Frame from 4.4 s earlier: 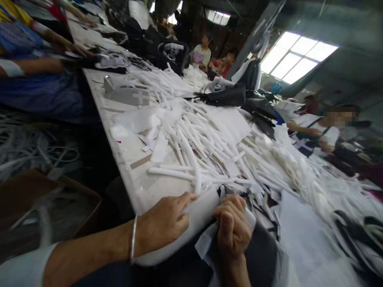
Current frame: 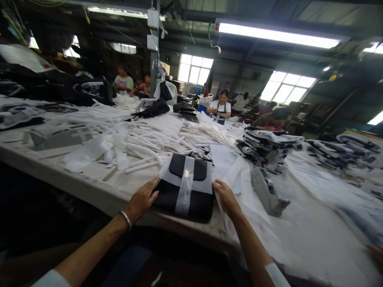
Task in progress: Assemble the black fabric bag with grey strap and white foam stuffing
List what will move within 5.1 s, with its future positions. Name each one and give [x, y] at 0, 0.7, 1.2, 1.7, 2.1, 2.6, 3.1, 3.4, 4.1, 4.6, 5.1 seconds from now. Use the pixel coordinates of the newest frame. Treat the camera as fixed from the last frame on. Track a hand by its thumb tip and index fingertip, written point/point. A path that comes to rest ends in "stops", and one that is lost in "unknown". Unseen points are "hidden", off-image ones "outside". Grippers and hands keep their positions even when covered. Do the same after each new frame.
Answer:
black bag with grey straps: [186, 187] [180, 187] [181, 187] [182, 186] [183, 187] [181, 187] [180, 188] [178, 188] [181, 188] stops
white foam padding piece: [223, 209] [215, 227] [216, 231] [220, 219] stops
left hand: [156, 190]/[161, 177] [199, 198]/[203, 184] [191, 199]/[202, 184] [190, 195]/[198, 180] [192, 196]/[199, 181] [190, 198]/[198, 184] [190, 199]/[197, 184] [188, 199]/[197, 185] [189, 198]/[196, 184] [191, 198]/[198, 186] [192, 199]/[201, 188]
right hand: [214, 182]/[214, 180] [229, 212]/[228, 205] [224, 207]/[222, 216] [237, 198]/[247, 188] [209, 185]/[208, 186] [207, 185]/[204, 187] [204, 193]/[201, 193] [200, 193]/[200, 190] [202, 206]/[199, 197] [201, 203]/[204, 202] [227, 199]/[229, 201]

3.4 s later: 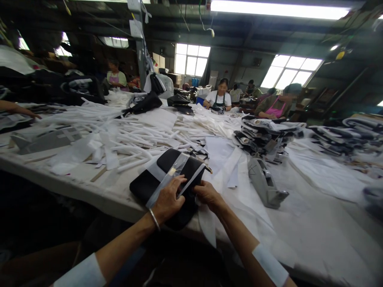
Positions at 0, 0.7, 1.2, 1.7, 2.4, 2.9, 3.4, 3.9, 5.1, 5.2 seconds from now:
white foam padding piece: [207, 219] [207, 219] [207, 219] [207, 219] [215, 211] [204, 230] [200, 202] [201, 202] [202, 190] [201, 190]
left hand: [179, 197]/[187, 181] [179, 195]/[186, 181] [182, 196]/[189, 182] [183, 196]/[192, 184] [184, 196]/[194, 185] [183, 194]/[195, 183] [187, 196]/[202, 188] [186, 197]/[200, 184] [185, 197]/[204, 178] [185, 199]/[206, 183]
right hand: [192, 190]/[192, 187] [191, 204]/[190, 194] [192, 200]/[195, 199] [220, 195]/[223, 196] [213, 194]/[216, 192] [202, 203]/[200, 210] [203, 179]/[206, 188] [202, 201]/[207, 210] [196, 199]/[195, 200] [197, 200]/[196, 198]

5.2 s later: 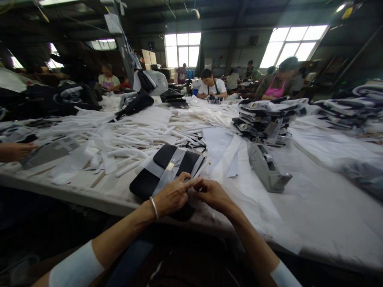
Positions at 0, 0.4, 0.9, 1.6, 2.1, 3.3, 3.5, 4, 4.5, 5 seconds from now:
black bag with grey straps: [167, 179] [167, 179] [168, 177] [166, 177] [166, 174] [166, 175] [165, 175] [165, 176] [163, 180] [160, 183]
white foam padding piece: [196, 183] [198, 190] [199, 182] [198, 179] [198, 174] [196, 175] [195, 174] [194, 175] [196, 179] [194, 188]
left hand: [183, 194]/[202, 176] [199, 197]/[202, 181] [195, 200]/[204, 178] [196, 196]/[203, 177] [194, 193]/[202, 175] [181, 187]/[187, 170] [182, 188]/[188, 171] [182, 189]/[187, 171] [186, 191]/[193, 173] [184, 191]/[191, 177]
right hand: [194, 193]/[194, 191] [203, 211]/[201, 209] [201, 205]/[192, 200] [193, 199]/[194, 198] [204, 179]/[206, 170] [199, 174]/[200, 172] [199, 174]/[207, 168] [200, 174]/[201, 170] [197, 170]/[193, 176] [196, 167]/[197, 165]

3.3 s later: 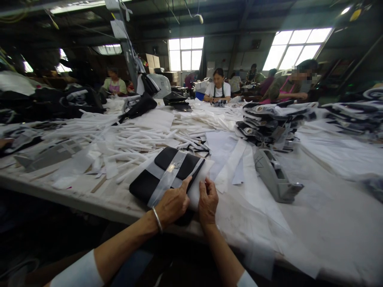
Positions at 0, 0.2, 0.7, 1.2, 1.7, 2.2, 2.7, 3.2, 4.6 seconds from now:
black bag with grey straps: [168, 182] [167, 182] [167, 183] [164, 187] [162, 191] [163, 186] [180, 183] [174, 181] [174, 183]
white foam padding piece: [199, 183] [199, 183] [199, 185] [201, 189] [200, 200] [200, 197] [213, 210] [211, 198] [209, 198]
left hand: [184, 196]/[190, 177] [185, 197]/[190, 178] [184, 198]/[190, 178] [189, 200]/[196, 181] [187, 200]/[194, 185] [188, 197]/[196, 189] [201, 205]/[209, 198] [197, 189]/[204, 186] [203, 201]/[196, 193]
right hand: [202, 182]/[204, 179] [203, 181]/[211, 175] [203, 182]/[204, 177] [200, 178]/[196, 183] [199, 174]/[200, 171] [197, 168]/[197, 167] [216, 175]/[220, 174] [210, 170]/[214, 173] [205, 185]/[208, 190]

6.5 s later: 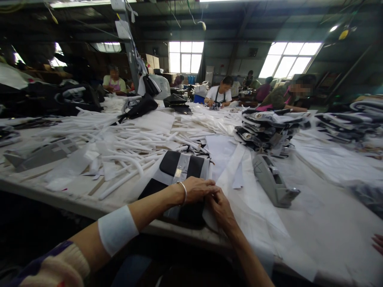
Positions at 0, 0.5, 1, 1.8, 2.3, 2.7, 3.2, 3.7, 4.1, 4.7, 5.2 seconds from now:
black bag with grey straps: [177, 187] [177, 186] [176, 187] [171, 183] [169, 183] [173, 179] [177, 182] [179, 182] [177, 183] [173, 184] [168, 183]
white foam padding piece: [209, 201] [209, 204] [209, 203] [200, 180] [200, 181] [201, 179] [203, 184] [205, 187] [206, 185] [204, 182] [201, 183]
left hand: [204, 198]/[219, 192] [207, 199]/[212, 199] [205, 198]/[210, 199] [194, 192]/[201, 191] [197, 191]/[202, 190] [198, 185]/[204, 184] [198, 191]/[203, 192] [200, 195]/[203, 195] [201, 201]/[212, 201] [204, 202]/[212, 204] [201, 209]/[204, 202]
right hand: [207, 193]/[206, 189] [210, 201]/[211, 202] [210, 214]/[210, 205] [207, 194]/[204, 194] [196, 198]/[198, 192] [205, 193]/[214, 182] [216, 193]/[211, 191] [211, 193]/[206, 194] [209, 194]/[204, 195] [199, 204]/[200, 198] [202, 210]/[199, 199]

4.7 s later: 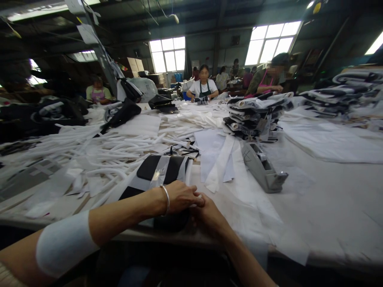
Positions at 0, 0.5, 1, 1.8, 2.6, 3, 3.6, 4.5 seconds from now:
black bag with grey straps: [157, 190] [152, 190] [140, 191] [116, 190] [120, 187] [122, 186] [128, 183] [134, 182]
white foam padding piece: [190, 182] [188, 183] [162, 200] [117, 207] [112, 213] [114, 210] [111, 210] [116, 207]
left hand: [192, 203]/[201, 203] [189, 211]/[192, 203] [153, 219]/[155, 216] [96, 230]/[106, 214] [104, 228]/[99, 234] [100, 219]/[105, 223] [102, 213]/[94, 217] [108, 216]/[106, 201]
right hand: [187, 205]/[189, 199] [190, 211]/[188, 200] [163, 232]/[165, 209] [126, 185]/[130, 176] [114, 206]/[119, 197] [119, 205]/[119, 194] [115, 208]/[117, 196] [117, 207]/[121, 194]

